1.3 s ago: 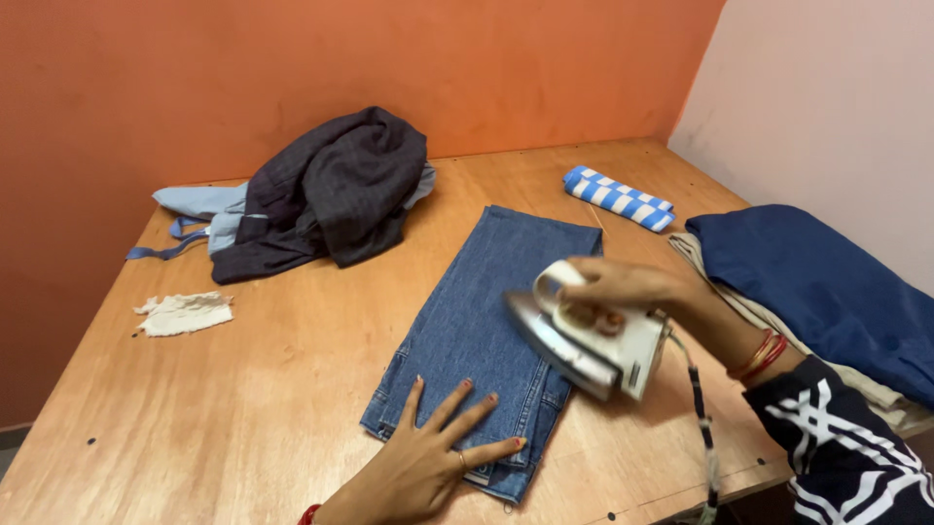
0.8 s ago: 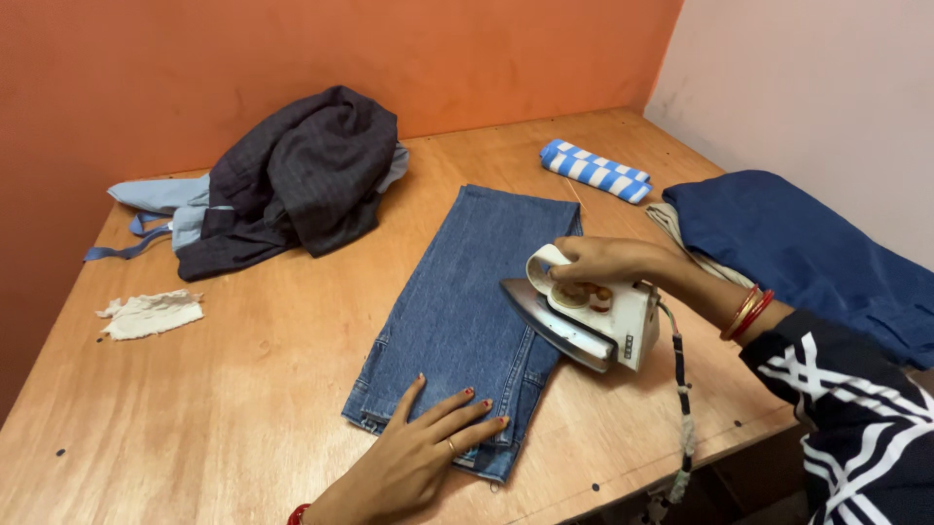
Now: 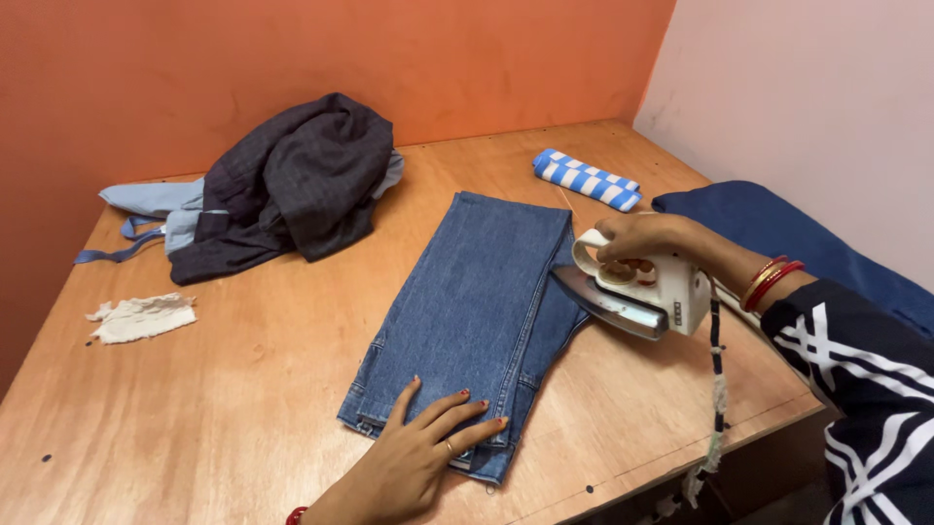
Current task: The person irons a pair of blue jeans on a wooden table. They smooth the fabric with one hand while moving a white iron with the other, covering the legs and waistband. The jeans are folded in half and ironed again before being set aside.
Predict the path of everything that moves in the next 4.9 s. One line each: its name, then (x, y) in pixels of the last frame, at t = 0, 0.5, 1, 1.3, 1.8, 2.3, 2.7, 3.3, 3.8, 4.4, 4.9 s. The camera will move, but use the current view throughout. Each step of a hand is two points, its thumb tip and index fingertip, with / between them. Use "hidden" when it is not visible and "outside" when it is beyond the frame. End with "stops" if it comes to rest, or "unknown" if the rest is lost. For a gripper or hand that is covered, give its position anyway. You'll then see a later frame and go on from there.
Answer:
white clothes iron: (636, 289) (623, 272) (610, 280) (608, 298) (590, 296) (582, 255) (613, 256) (495, 318) (500, 238) (531, 231) (563, 245)
left hand: (470, 466)/(500, 418) (469, 469)/(496, 418) (472, 470)/(493, 418) (451, 441)/(474, 402) (408, 244)/(407, 223) (477, 396)/(487, 384) (476, 435)/(494, 403) (447, 440)/(466, 404) (451, 431)/(458, 404) (450, 442)/(461, 406) (456, 458)/(484, 422)
right hand: (605, 259)/(604, 253) (596, 236)/(608, 232) (580, 247)/(595, 253) (579, 259)/(594, 266) (556, 255)/(569, 263) (567, 213)/(576, 224) (588, 223)/(596, 218) (459, 284)/(466, 270) (487, 202)/(494, 207) (517, 196)/(521, 196) (551, 210)/(561, 208)

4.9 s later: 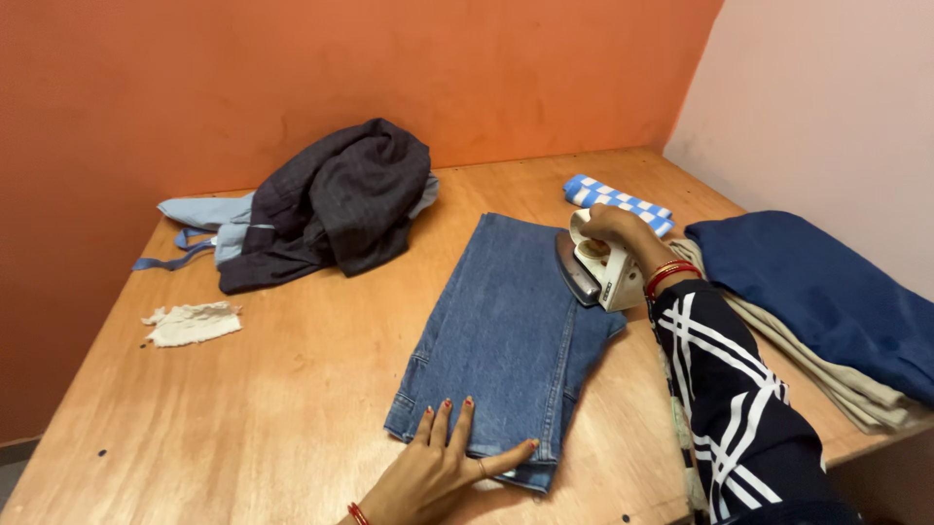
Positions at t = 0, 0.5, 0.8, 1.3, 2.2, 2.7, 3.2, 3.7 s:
white clothes iron: (598, 267) (636, 297) (569, 356) (480, 326) (636, 268) (647, 216) (655, 237) (655, 236)
folded blue jeans: (501, 340) (501, 340) (501, 340) (501, 340) (501, 340) (515, 341) (528, 382) (520, 380)
left hand: (495, 474)/(525, 439) (514, 494)/(534, 442) (517, 486)/(532, 440) (508, 489)/(530, 443) (445, 387)/(414, 350) (447, 390)/(410, 364) (469, 454)/(463, 451) (477, 392)/(460, 375)
right hand: (587, 232)/(596, 230) (611, 265)/(617, 259) (539, 327)/(531, 308) (447, 294)/(458, 278) (627, 231)/(635, 234) (655, 218)/(675, 212) (656, 275)/(677, 260) (567, 325)/(593, 297)

